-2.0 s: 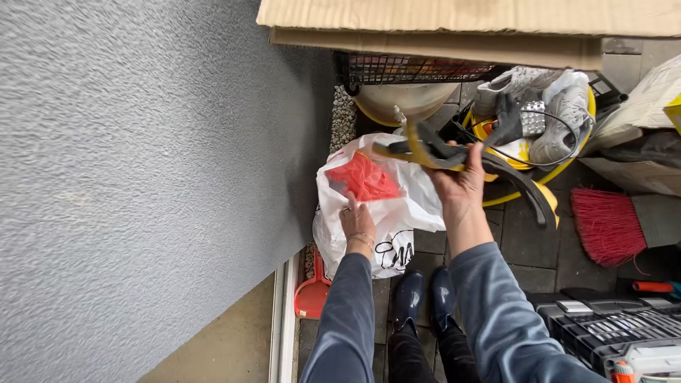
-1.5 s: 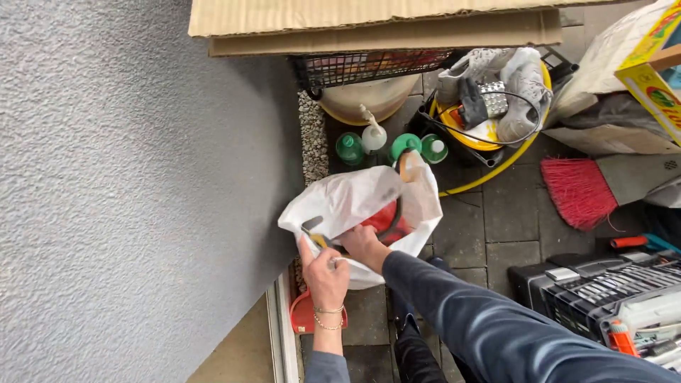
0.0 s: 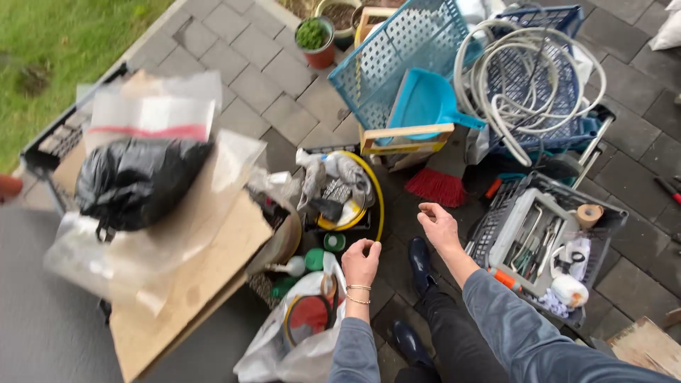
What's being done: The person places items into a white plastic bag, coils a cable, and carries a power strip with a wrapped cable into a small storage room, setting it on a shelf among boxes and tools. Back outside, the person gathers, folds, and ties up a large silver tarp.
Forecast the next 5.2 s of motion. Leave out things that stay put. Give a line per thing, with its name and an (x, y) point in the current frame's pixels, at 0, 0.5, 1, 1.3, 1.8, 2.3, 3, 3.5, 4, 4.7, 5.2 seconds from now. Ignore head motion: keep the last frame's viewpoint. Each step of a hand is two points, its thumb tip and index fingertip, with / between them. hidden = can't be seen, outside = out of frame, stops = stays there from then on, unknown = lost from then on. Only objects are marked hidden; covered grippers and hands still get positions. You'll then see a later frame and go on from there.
teal perforated plastic crate: (402, 59) (402, 59) (397, 51) (389, 30) outside (303, 48) (341, 61) (396, 68) (391, 54) stops
turquoise dustpan: (426, 104) (426, 104) (416, 110) (435, 94) (427, 87) (455, 94) (531, 60) (441, 42) (399, 44) stops
coiled light grey cable: (527, 83) (527, 83) (527, 83) (527, 83) (527, 83) (527, 83) (527, 83) (527, 83) (527, 83) (517, 81) (528, 61)
left hand: (380, 244)/(375, 246) (361, 133)/(339, 134) (331, 111)/(328, 118) (315, 82)/(313, 92) (243, 74)/(236, 94) (272, 194)/(274, 199) (324, 168)/(324, 174) (369, 150)/(366, 160) (369, 140)/(374, 154) (451, 108)/(452, 115) (470, 109)/(457, 114)
right hand: (420, 216)/(420, 206) (455, 120)/(458, 109) (442, 111)/(453, 106) (461, 104)/(469, 102) (455, 96)/(464, 94) (476, 106)/(503, 100) (541, 107)/(547, 102) (451, 83)/(460, 81) (470, 97)/(498, 82) (475, 107)/(476, 102) (506, 70)/(516, 72)

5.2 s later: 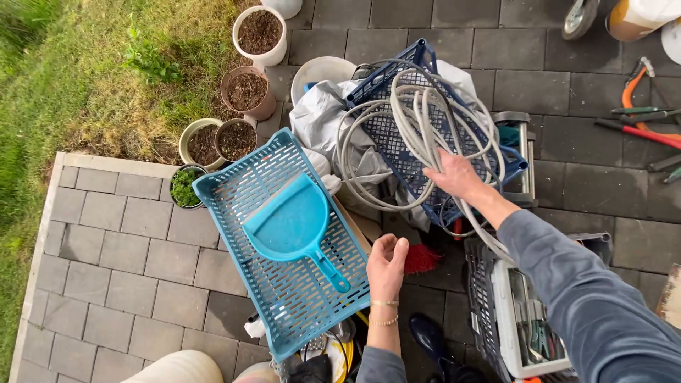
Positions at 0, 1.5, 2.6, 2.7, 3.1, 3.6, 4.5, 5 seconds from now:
coiled light grey cable: (431, 138) outside outside outside outside outside outside outside
grey power strip with black cord: hidden hidden (416, 81) (401, 91) (389, 108) (405, 81) (503, 23) (377, 262)
dark blue lattice crate: (434, 133) (434, 133) (434, 133) (434, 133) (434, 133) (434, 133) (555, 186) outside
left hand: (405, 240)/(394, 237) (405, 205)/(385, 194) (459, 132)/(466, 129) (436, 140)/(447, 147) (425, 182)/(402, 188) (441, 151)/(401, 141) (517, 157)/(483, 167) (499, 374)/(461, 358)
right hand: (416, 171)/(427, 162) outside outside outside outside unknown

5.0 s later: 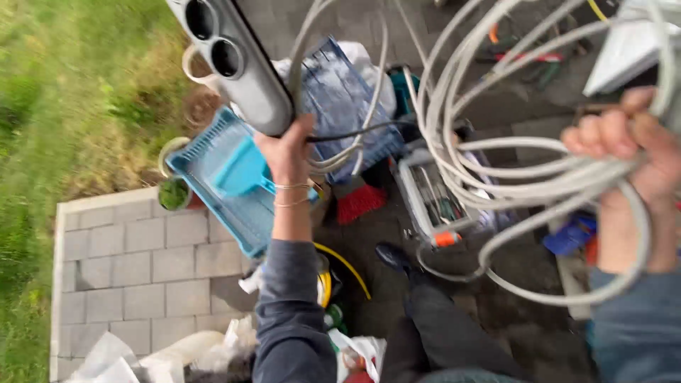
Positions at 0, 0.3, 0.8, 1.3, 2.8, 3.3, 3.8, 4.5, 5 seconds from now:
coiled light grey cable: (527, 117) (590, 167) outside outside outside outside outside stops
grey power strip with black cord: (223, 53) (199, 113) (261, 254) (315, 284) (339, 244) hidden hidden (301, 329) (300, 325)
left hand: (310, 121)/(299, 124) (310, 212)/(301, 212) (318, 333)/(308, 339) (323, 375)/(310, 373) outside (374, 310)/(336, 296) (322, 305)/(332, 305) outside outside/(257, 356)
right hand: (641, 128)/(633, 111) (644, 156)/(631, 146) (438, 242)/(428, 240) (375, 277)/(373, 270) (335, 253)/(334, 259) unknown

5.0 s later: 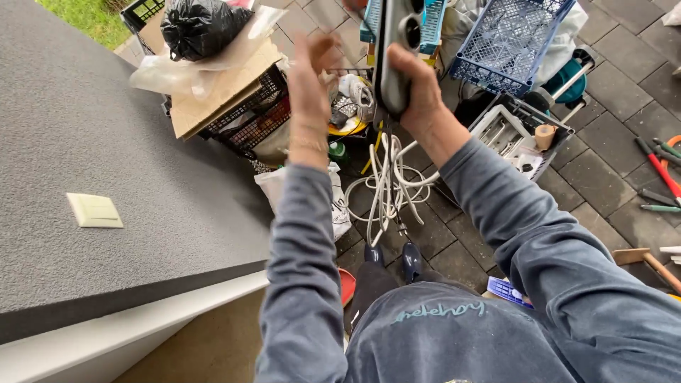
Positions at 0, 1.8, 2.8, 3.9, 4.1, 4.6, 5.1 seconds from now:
grey power strip with black cord: (399, 37) outside (459, 18) (452, 11) (378, 56) (400, 182) (390, 212)
left hand: (314, 50)/(341, 47) (420, 138)/(409, 127) (336, 147)/(337, 144) (404, 204)/(400, 205) (400, 178)/(388, 178) (391, 172)/(380, 171) (354, 218)/(342, 234)
right hand: (386, 58)/(378, 57) outside (444, 93)/(433, 70) (455, 79)/(452, 26) (438, 119)/(422, 71) (451, 119)/(407, 138) (399, 133)/(372, 165)

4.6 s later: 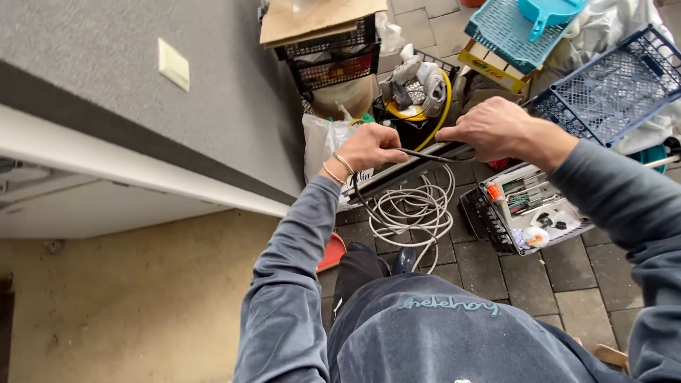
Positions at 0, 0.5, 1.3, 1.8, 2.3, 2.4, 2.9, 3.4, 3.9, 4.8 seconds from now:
grey power strip with black cord: (410, 170) (385, 188) (373, 144) (317, 132) (361, 134) (357, 150) (320, 122) (356, 131) (359, 175) (315, 135)
left hand: (407, 158)/(398, 152) (352, 174)/(334, 184) (345, 178)/(349, 175) (321, 159)/(324, 162) (324, 154)/(322, 148) (324, 144)/(317, 139) (341, 149)/(358, 167) (338, 160)/(327, 156) (333, 141)/(314, 142) (297, 167)/(298, 167)
right hand: (486, 139)/(439, 136) (435, 123)/(395, 139) (406, 119)/(389, 121) (392, 161)/(364, 124) (397, 103)/(375, 102) (397, 99)/(375, 109) (396, 154)/(363, 119) (392, 124)/(369, 117) (404, 108)/(366, 124) (347, 115)/(318, 116)

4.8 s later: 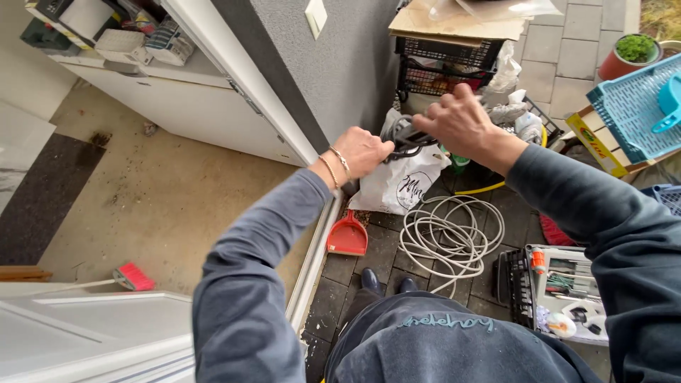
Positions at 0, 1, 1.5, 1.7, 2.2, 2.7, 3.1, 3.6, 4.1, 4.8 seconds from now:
grey power strip with black cord: (410, 133) (376, 155) (270, 160) (236, 174) (155, 201) (108, 215) (69, 194) (64, 154) (42, 117) (2, 104)
left hand: (378, 154)/(379, 155) (379, 168)/(390, 181) (312, 184)/(300, 174) (267, 197)/(263, 185) (127, 213)/(166, 211) (79, 224)/(107, 222) (39, 200)/(80, 199) (88, 187)/(85, 174) outside outside
right hand: (448, 128)/(421, 117) (450, 164)/(422, 130) (338, 158)/(305, 132) (301, 168)/(267, 145) (224, 179)/(180, 162) (177, 208)/(110, 179) (90, 207)/(55, 179) (86, 167)/(59, 139) (47, 134)/(43, 110) (2, 109)/(2, 96)

